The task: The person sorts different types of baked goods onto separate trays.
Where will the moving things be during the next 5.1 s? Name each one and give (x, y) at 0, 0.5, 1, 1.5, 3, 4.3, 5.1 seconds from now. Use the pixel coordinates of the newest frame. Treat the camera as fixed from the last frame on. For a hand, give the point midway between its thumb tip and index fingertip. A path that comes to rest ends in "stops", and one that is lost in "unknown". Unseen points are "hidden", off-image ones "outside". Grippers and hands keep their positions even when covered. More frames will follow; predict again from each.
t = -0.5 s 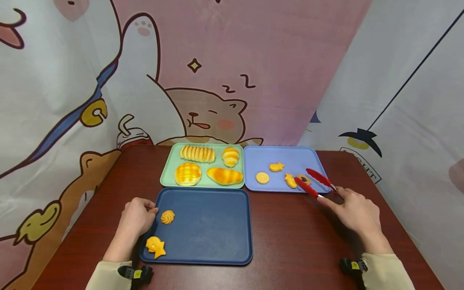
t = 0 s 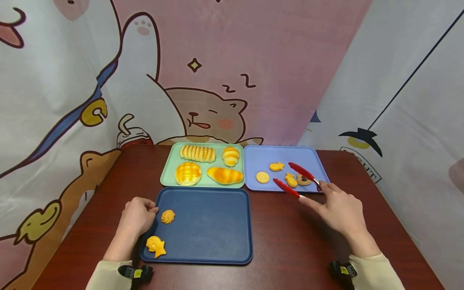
red kitchen tongs: (302, 184) (278, 186) (258, 190) (238, 195) (197, 216) (196, 216) (224, 194)
round swirl cookie: (168, 216) (168, 216) (168, 216) (168, 216) (168, 216) (171, 215) (198, 188)
right hand: (317, 192) (292, 190) (270, 194) (250, 197) (204, 217) (203, 218) (232, 198)

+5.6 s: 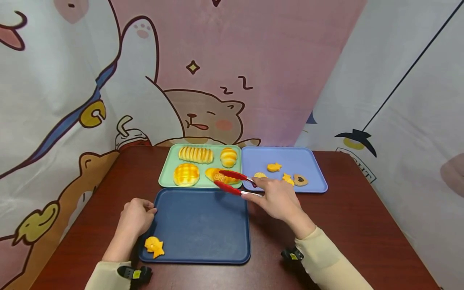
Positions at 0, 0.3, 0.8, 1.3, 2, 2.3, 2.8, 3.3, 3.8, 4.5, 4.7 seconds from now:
red kitchen tongs: (242, 184) (257, 180) (275, 174) (292, 172) (304, 172) (306, 173) (301, 171) (261, 178) (213, 207) (185, 237) (185, 238)
round swirl cookie: (219, 177) (234, 171) (253, 165) (271, 162) (286, 163) (289, 165) stops
right hand: (252, 189) (266, 184) (286, 178) (303, 176) (317, 177) (318, 178) (314, 176) (272, 183) (221, 211) (192, 238) (192, 239)

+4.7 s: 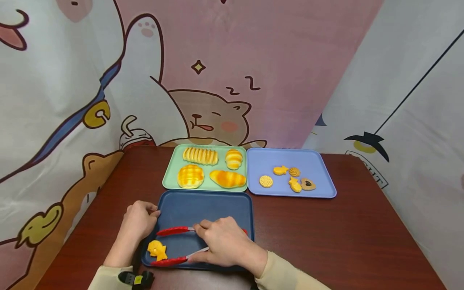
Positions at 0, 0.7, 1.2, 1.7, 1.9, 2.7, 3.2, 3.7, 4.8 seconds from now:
red kitchen tongs: (188, 243) (190, 246) (205, 235) (227, 211) (235, 204) (259, 182) (268, 177) (274, 174) (278, 174)
yellow fish-shaped cookie: (157, 251) (158, 249) (173, 236) (198, 207) (208, 198) (235, 171) (247, 166) (253, 165) (256, 167)
right hand: (196, 245) (196, 247) (211, 237) (235, 215) (244, 209) (269, 185) (278, 181) (284, 178) (288, 177)

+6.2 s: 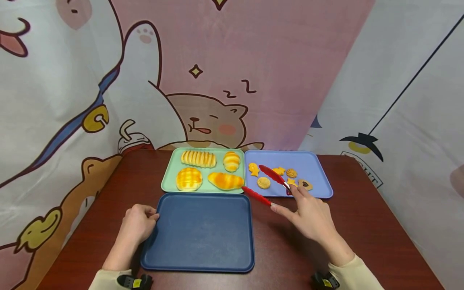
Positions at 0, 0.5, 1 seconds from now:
red kitchen tongs: (276, 192) (280, 209) hidden
right hand: (288, 196) (292, 213) unknown

